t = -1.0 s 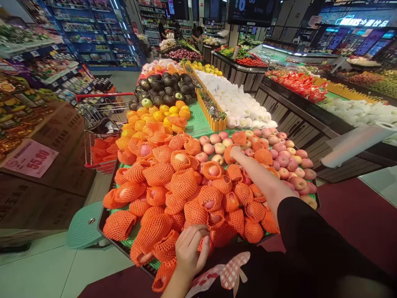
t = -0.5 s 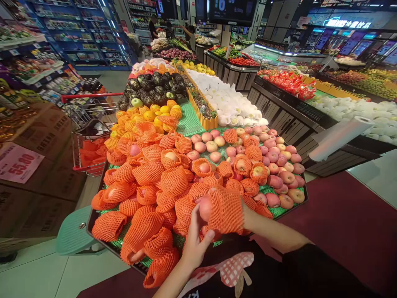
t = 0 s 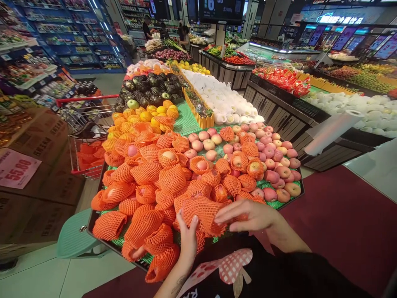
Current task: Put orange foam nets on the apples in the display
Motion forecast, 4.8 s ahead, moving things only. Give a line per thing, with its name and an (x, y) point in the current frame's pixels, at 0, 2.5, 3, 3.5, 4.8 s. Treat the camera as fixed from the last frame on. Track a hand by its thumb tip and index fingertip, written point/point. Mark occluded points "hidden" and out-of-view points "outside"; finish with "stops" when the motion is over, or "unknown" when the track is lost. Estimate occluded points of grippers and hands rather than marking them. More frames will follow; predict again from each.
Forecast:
pink-red apple: (192, 213) (200, 204) (198, 203) (215, 199) (201, 207)
orange foam net: (203, 214) (200, 201) (197, 201) (216, 198) (200, 208)
left hand: (193, 217)/(186, 205) (202, 217)/(193, 200) (201, 224)/(193, 204) (200, 207)/(202, 207) (207, 216)/(189, 198)
right hand: (228, 229)/(219, 230) (214, 198)/(208, 194) (218, 203)/(210, 200) (223, 204)/(212, 193) (204, 206)/(207, 198)

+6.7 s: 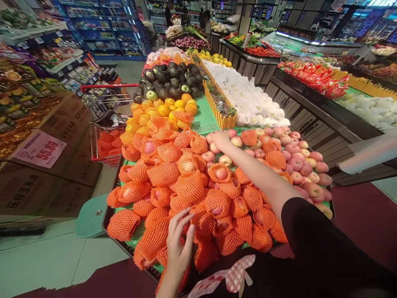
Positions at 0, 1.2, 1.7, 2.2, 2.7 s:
orange foam net: hidden hidden hidden (206, 230) (234, 241)
left hand: (191, 225)/(195, 216) (170, 239)/(176, 235) (169, 234)/(174, 230) (220, 256)/(211, 256) (227, 254)/(225, 260)
right hand: (205, 139)/(207, 136) (164, 142)/(169, 144) (166, 135)/(165, 136) (214, 240)/(220, 235) (247, 255)/(244, 240)

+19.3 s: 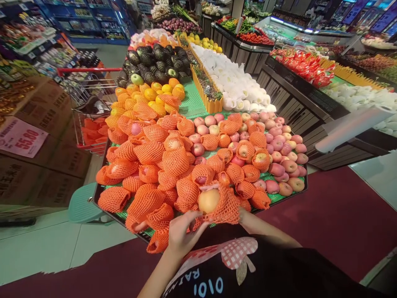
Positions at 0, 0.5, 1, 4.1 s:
orange foam net: (225, 207) (221, 207) (201, 200) (198, 199)
yellowish apple: hidden (207, 208) (182, 194) (190, 202)
left hand: (207, 219)/(201, 216) (213, 226)/(207, 195) (186, 202)/(176, 189) (205, 210)/(183, 188)

